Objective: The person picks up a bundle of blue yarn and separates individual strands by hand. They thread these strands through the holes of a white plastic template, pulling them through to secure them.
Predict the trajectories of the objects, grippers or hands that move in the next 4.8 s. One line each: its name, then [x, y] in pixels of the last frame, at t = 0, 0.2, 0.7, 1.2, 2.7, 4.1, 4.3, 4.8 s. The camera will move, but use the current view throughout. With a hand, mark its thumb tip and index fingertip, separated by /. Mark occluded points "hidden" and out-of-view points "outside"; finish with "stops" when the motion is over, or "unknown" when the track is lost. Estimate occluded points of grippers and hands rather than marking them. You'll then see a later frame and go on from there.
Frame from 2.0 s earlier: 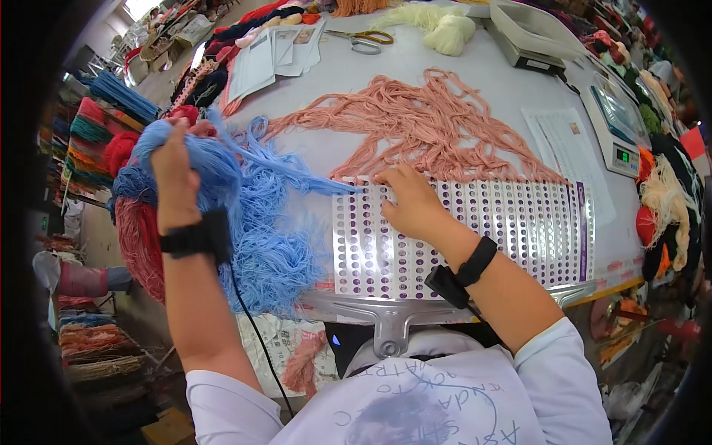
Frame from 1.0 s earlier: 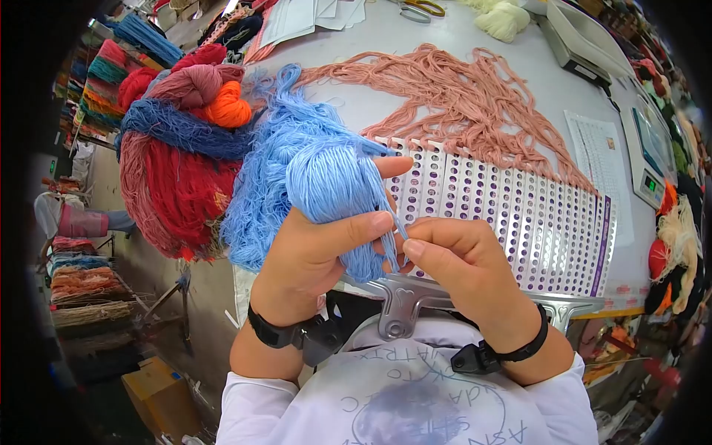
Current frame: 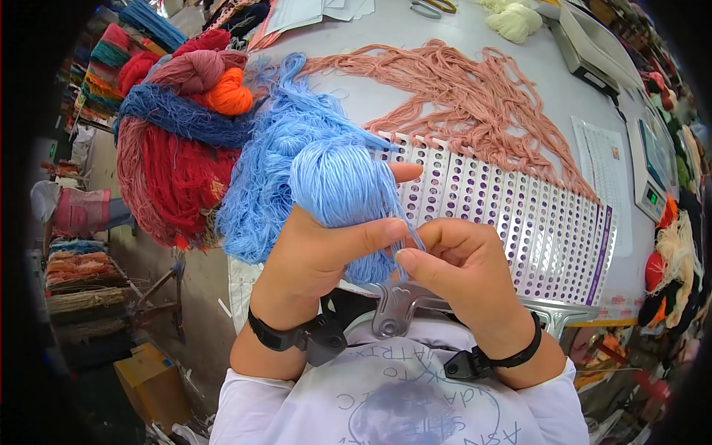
light blue yarn bundle: [334, 189] [332, 189] [326, 190] [314, 182] [235, 133] [326, 128] [335, 138] [246, 108]
light blue yarn strand: [414, 235] [414, 231] [410, 228] [409, 209] hidden [534, 199] [528, 195] [352, 119]
left hand: [402, 227]/[400, 166] [405, 226]/[399, 164] [392, 235]/[392, 165] [354, 239]/[395, 174] [236, 88]/[244, 81] [387, 113]/[398, 111] [426, 158]/[425, 149] [225, 29]/[229, 28]
right hand: [405, 256]/[398, 260] [405, 255]/[405, 259] [407, 254]/[404, 254] [429, 247]/[423, 241] [659, 209]/[651, 196] [449, 162]/[454, 154] [446, 164]/[449, 151] [446, 173]/[444, 148]

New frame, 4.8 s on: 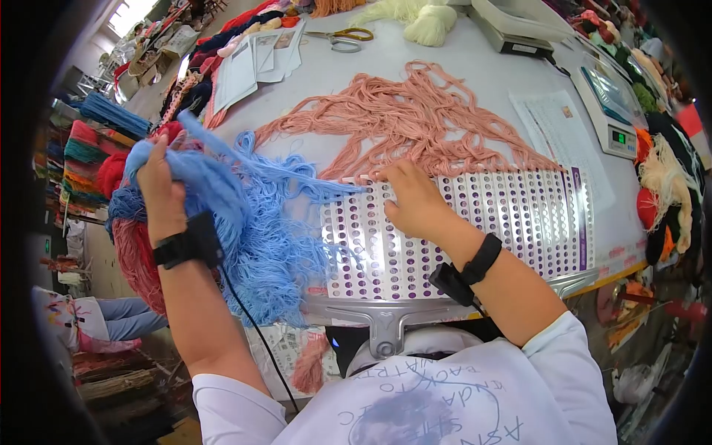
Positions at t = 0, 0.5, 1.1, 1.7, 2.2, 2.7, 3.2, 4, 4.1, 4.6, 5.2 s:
light blue yarn bundle: [211, 195] [297, 223] [276, 236] [278, 236] [280, 238] [275, 242] [276, 242] [278, 239] [277, 239] [218, 241] [211, 223]
light blue yarn strand: hidden hidden [340, 246] [349, 245] [351, 244] [347, 257] [344, 261] [348, 257] [372, 245] [460, 198] [500, 198]
left hand: [173, 133]/[176, 130] [324, 217]/[351, 202] [311, 240]/[331, 200] [320, 244]/[335, 197] [303, 245]/[343, 207] [317, 261]/[333, 211] [316, 260]/[332, 214] [314, 254]/[333, 207] [315, 255]/[329, 210] [124, 246]/[137, 260] [188, 182]/[200, 166]
right hand: [394, 200]/[385, 178] [347, 258]/[345, 215] [355, 266]/[348, 264] [359, 260]/[348, 254] [344, 263]/[346, 260] [346, 281]/[341, 274] [342, 289]/[336, 278] [336, 290]/[337, 277] unknown

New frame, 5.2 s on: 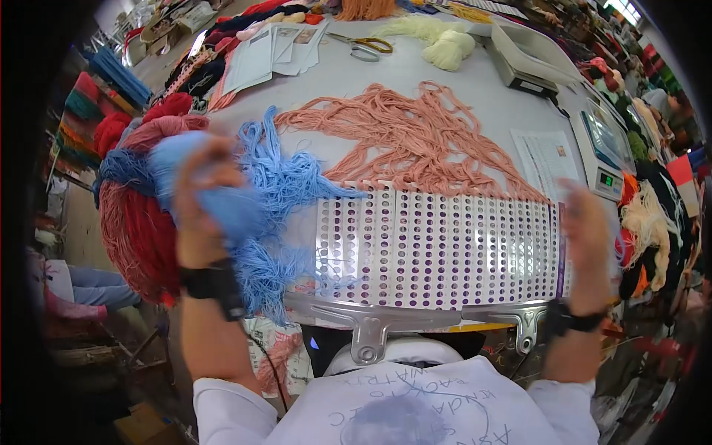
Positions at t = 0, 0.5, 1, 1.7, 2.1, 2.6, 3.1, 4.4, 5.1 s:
light blue yarn bundle: [217, 200] [287, 196] [290, 197] [297, 195] [230, 182] [335, 209] [315, 223] [311, 227] [304, 227]
light blue yarn strand: [495, 221] [516, 224] [510, 222] [487, 219] [307, 166] hidden hidden hidden hidden
light blue yarn strand: hidden hidden hidden hidden hidden hidden [376, 251] [385, 240] [382, 239]
left hand: [201, 153]/[216, 139] [381, 200]/[385, 198] [379, 186]/[380, 183] [386, 198]/[385, 191] [196, 109]/[194, 111] [360, 203]/[399, 196] [365, 241]/[366, 198] [363, 242]/[365, 201] [354, 265]/[360, 200]
right hand: [581, 191]/[569, 182] [395, 195]/[396, 197] [402, 208]/[397, 199] [408, 201]/[406, 188] [408, 212]/[403, 189] [379, 242]/[376, 226] [385, 260]/[379, 260] [383, 259]/[381, 258] [391, 255]/[392, 249]

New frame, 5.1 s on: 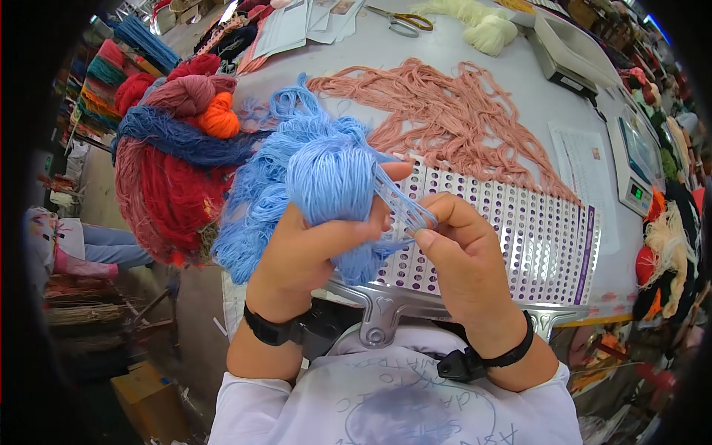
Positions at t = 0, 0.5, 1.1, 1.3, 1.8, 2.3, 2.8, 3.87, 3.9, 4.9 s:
light blue yarn bundle: [326, 187] [217, 184] [316, 156] [322, 158] [330, 158] [334, 141] [356, 140] [379, 173] [377, 173] [372, 185]
light blue yarn strand: [412, 211] [523, 220] [579, 228] [560, 218] [543, 208] [523, 221] [451, 176] hidden hidden hidden
left hand: [378, 235]/[391, 166] [124, 144]/[127, 142] [399, 152]/[406, 143] [427, 175]/[430, 170] [437, 175]/[433, 178] [392, 124]/[399, 123] [405, 143]/[401, 140] [418, 189]/[439, 173] [417, 191]/[435, 171] [400, 196]/[444, 169]
right hand: [420, 229]/[420, 223] [651, 251]/[647, 254] [492, 169]/[487, 175] [443, 176]/[445, 177] [451, 189]/[446, 179] [462, 185]/[464, 177] [460, 191]/[459, 171] [454, 224]/[431, 220] [452, 229]/[429, 224] [443, 238]/[428, 216]

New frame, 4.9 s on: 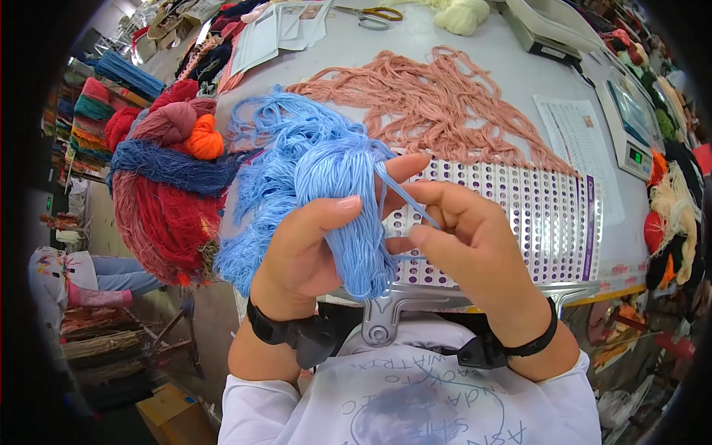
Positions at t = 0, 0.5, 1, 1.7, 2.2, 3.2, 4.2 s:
light blue yarn bundle: [332, 187] [326, 189] [320, 193] [208, 188] [314, 161] [316, 151] [271, 136]
light blue yarn strand: [409, 200] [405, 206] [397, 200] [613, 209] [568, 199] [525, 195] [385, 149]
left hand: [355, 194]/[409, 159] [339, 204]/[409, 170] [330, 206]/[395, 169] [100, 155]/[103, 149] [419, 167]/[424, 161] [335, 104]/[346, 105] [265, 84]/[273, 75]
right hand: [412, 230]/[397, 210] [398, 238]/[399, 236] [404, 222]/[399, 223] [700, 260]/[699, 249] [448, 162]/[449, 168] [460, 177]/[461, 170] [458, 176]/[458, 150]

